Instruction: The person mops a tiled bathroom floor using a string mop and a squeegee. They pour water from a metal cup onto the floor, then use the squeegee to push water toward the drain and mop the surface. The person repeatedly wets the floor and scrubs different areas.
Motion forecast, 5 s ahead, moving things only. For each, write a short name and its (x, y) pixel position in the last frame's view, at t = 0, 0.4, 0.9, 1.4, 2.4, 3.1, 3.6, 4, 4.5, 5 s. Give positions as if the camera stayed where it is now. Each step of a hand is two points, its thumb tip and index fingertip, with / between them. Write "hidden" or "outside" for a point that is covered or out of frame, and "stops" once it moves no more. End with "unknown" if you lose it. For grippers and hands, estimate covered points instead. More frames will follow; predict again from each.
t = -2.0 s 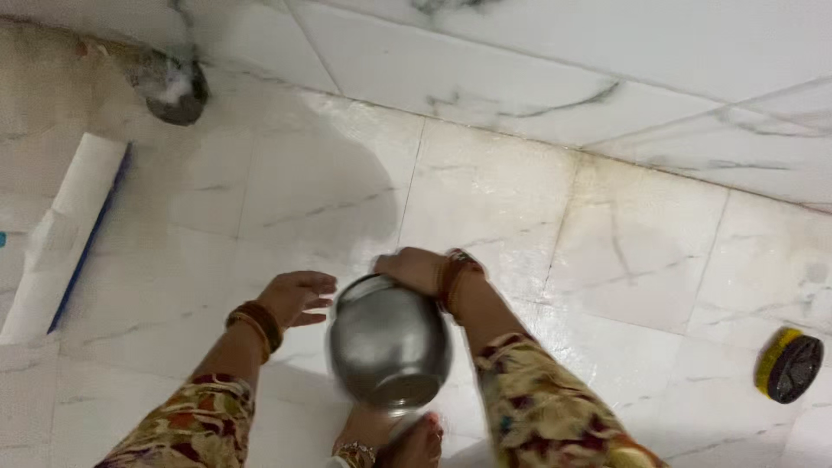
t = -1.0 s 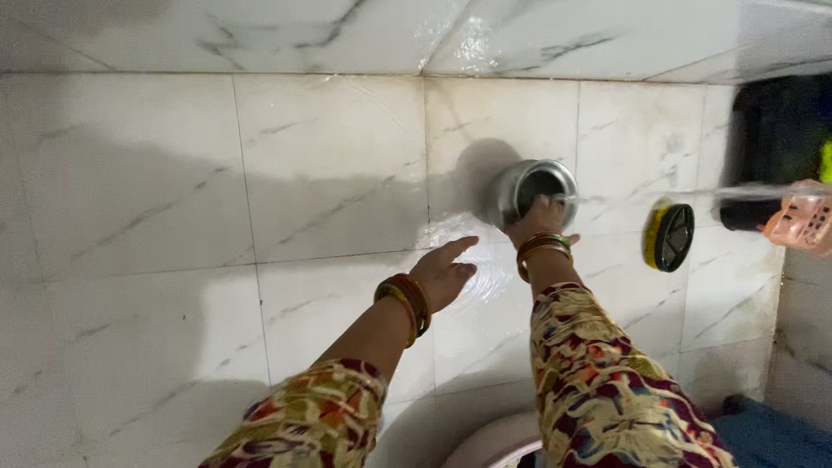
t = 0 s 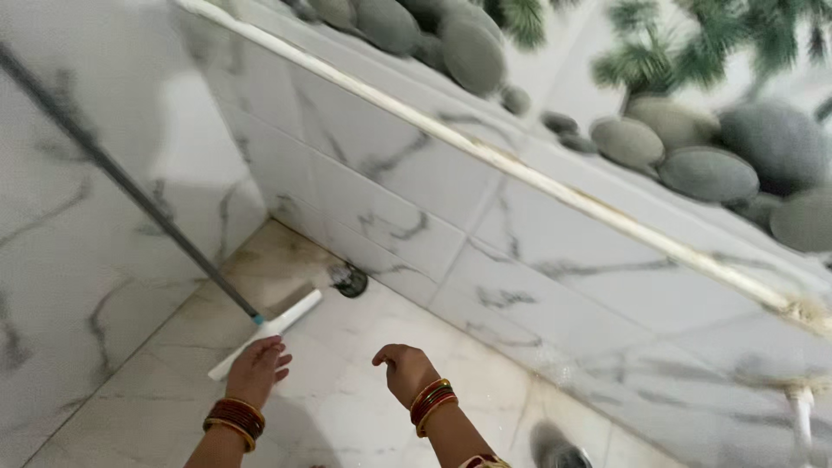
floor squeegee with grey pole and blue grip: (137, 195) (137, 195) (97, 121) outside (84, 325) (38, 412) outside outside outside outside
left hand: (275, 343)/(280, 339) (146, 212)/(129, 213) (55, 34)/(32, 39) outside outside outside outside outside outside outside
right hand: (394, 364)/(376, 366) (266, 297)/(253, 303) (208, 270)/(203, 278) (140, 298)/(139, 292) (130, 324)/(132, 324) (87, 397)/(82, 405) outside outside (59, 330)/(51, 334) (68, 308)/(61, 312)

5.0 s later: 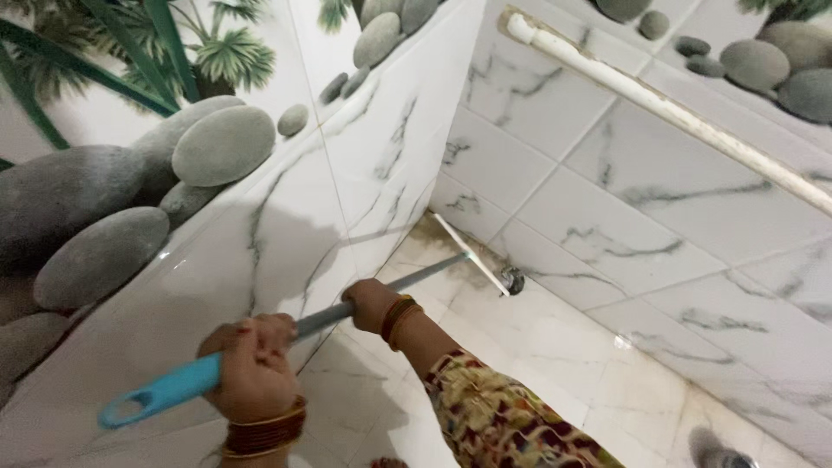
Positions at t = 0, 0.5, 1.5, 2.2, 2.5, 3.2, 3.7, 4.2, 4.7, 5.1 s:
floor squeegee with grey pole and blue grip: (335, 313) (348, 329) (313, 316) (361, 359) (416, 362) (416, 363) (447, 361) (296, 344) (210, 326) (307, 275)
left hand: (259, 326)/(268, 350) (270, 340)/(276, 351) (231, 346)/(237, 349) (325, 403)/(328, 397) (376, 399)/(376, 396) (391, 366)/(395, 377) (432, 382)/(434, 380) (196, 355)/(199, 359) (58, 293)/(53, 315) (230, 251)/(227, 258)
right hand: (361, 315)/(353, 317) (371, 325)/(362, 324) (351, 304)/(345, 304) (381, 345)/(376, 346) (436, 352)/(429, 350) (429, 360)/(428, 361) (456, 353)/(449, 350) (329, 336)/(320, 330) (247, 323)/(235, 307) (330, 273)/(325, 269)

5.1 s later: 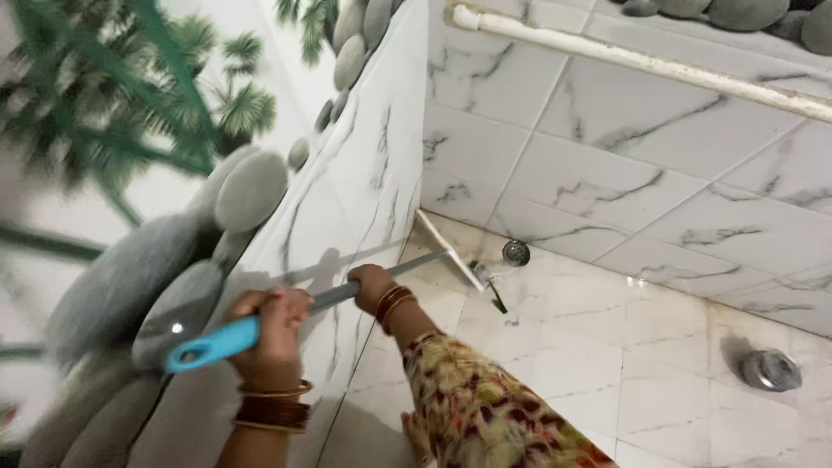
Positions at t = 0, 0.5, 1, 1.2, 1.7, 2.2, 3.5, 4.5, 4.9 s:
floor squeegee with grey pole and blue grip: (341, 294) (361, 164) (377, 138) (396, 121) (468, 114) (471, 110) (528, 132) (402, 199) (474, 319)
left hand: (277, 285)/(276, 292) (347, 90)/(340, 91) (382, 29)/(376, 58) (408, 21)/(398, 55) outside/(505, 19) outside (594, 3)/(565, 27) (238, 220)/(341, 215) (427, 356)/(455, 343)
right hand: (356, 289)/(350, 287) (359, 187)/(356, 183) (371, 160)/(367, 156) (384, 152)/(383, 151) (441, 134)/(449, 137) (449, 140)/(443, 140) (492, 156)/(506, 153) (405, 221)/(407, 215) (440, 334)/(427, 305)

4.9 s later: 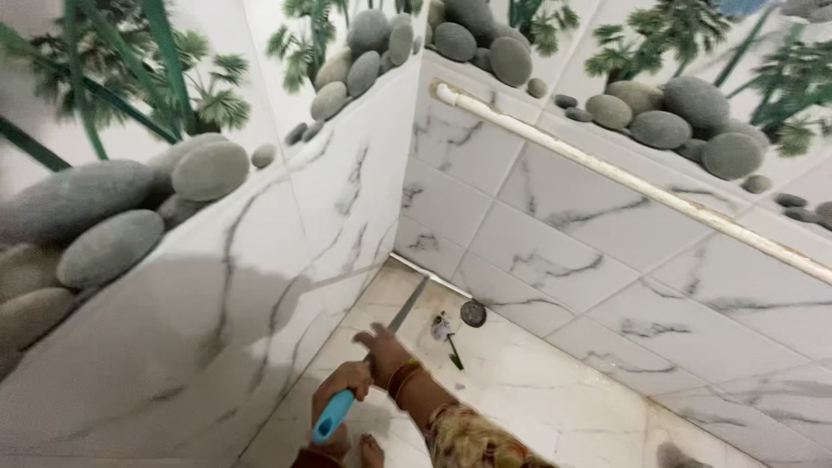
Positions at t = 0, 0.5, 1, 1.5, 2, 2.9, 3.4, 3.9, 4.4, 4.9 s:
floor squeegee with grey pole and blue grip: (383, 341) (424, 358) (487, 371) (479, 403) outside outside outside (337, 448) outside (333, 420)
left hand: (328, 362)/(362, 362) (384, 442)/(408, 412) outside/(506, 444) outside outside outside outside outside outside outside/(282, 463)
right hand: (366, 365)/(361, 335) (398, 404)/(397, 395) (456, 412)/(457, 406) (455, 438)/(450, 437) outside outside outside (322, 460)/(317, 456) outside (311, 431)/(314, 424)

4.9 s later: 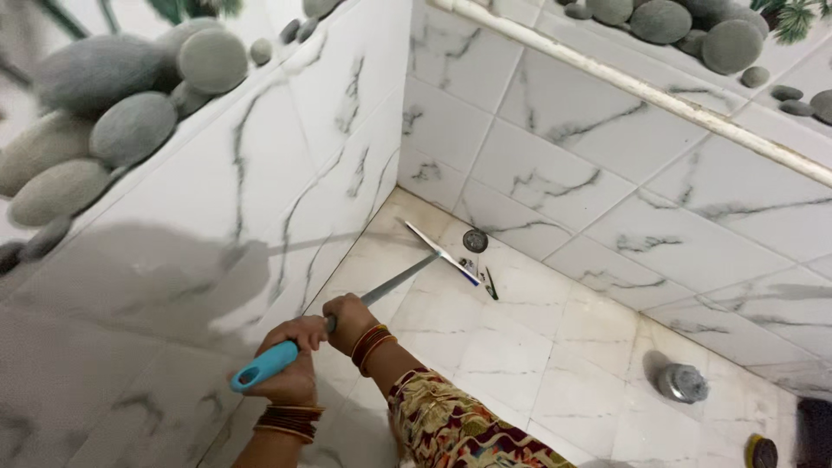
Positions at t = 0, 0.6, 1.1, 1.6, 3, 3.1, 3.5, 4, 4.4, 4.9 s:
floor squeegee with grey pole and blue grip: (345, 312) (312, 256) (320, 271) (281, 253) (342, 264) (348, 267) (328, 251) (313, 276) (272, 312) (353, 367)
left hand: (226, 371)/(303, 341) (169, 264)/(261, 265) (231, 289)/(280, 298) (161, 268)/(225, 271) (259, 284)/(311, 283) (272, 286)/(320, 288) (238, 264)/(299, 270) (210, 295)/(272, 300) (138, 317)/(227, 327) (274, 442)/(339, 426)
right hand: (326, 324)/(328, 319) (304, 273)/(295, 270) (316, 284)/(319, 282) (291, 268)/(283, 268) (342, 271)/(341, 272) (350, 274)/(349, 276) (338, 262)/(329, 261) (322, 284)/(311, 281) (285, 314)/(284, 310) (358, 356)/(344, 357)

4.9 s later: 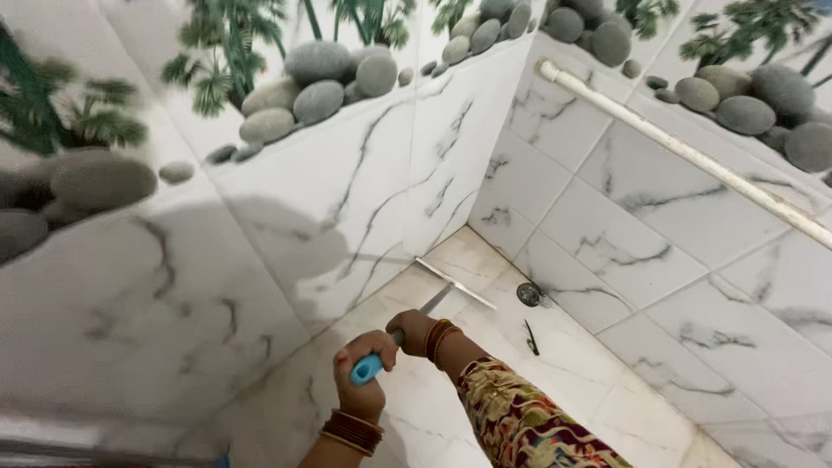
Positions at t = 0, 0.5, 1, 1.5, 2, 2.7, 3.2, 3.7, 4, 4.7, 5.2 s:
floor squeegee with grey pole and blue grip: (400, 335) (363, 424) outside outside outside outside outside outside outside (571, 410) outside
left hand: (336, 345)/(382, 363) outside outside outside outside outside outside outside outside (738, 449)/(681, 403) outside
right hand: (403, 339)/(391, 337) (357, 420)/(354, 418) outside outside outside outside outside outside outside (507, 420)/(517, 421) outside

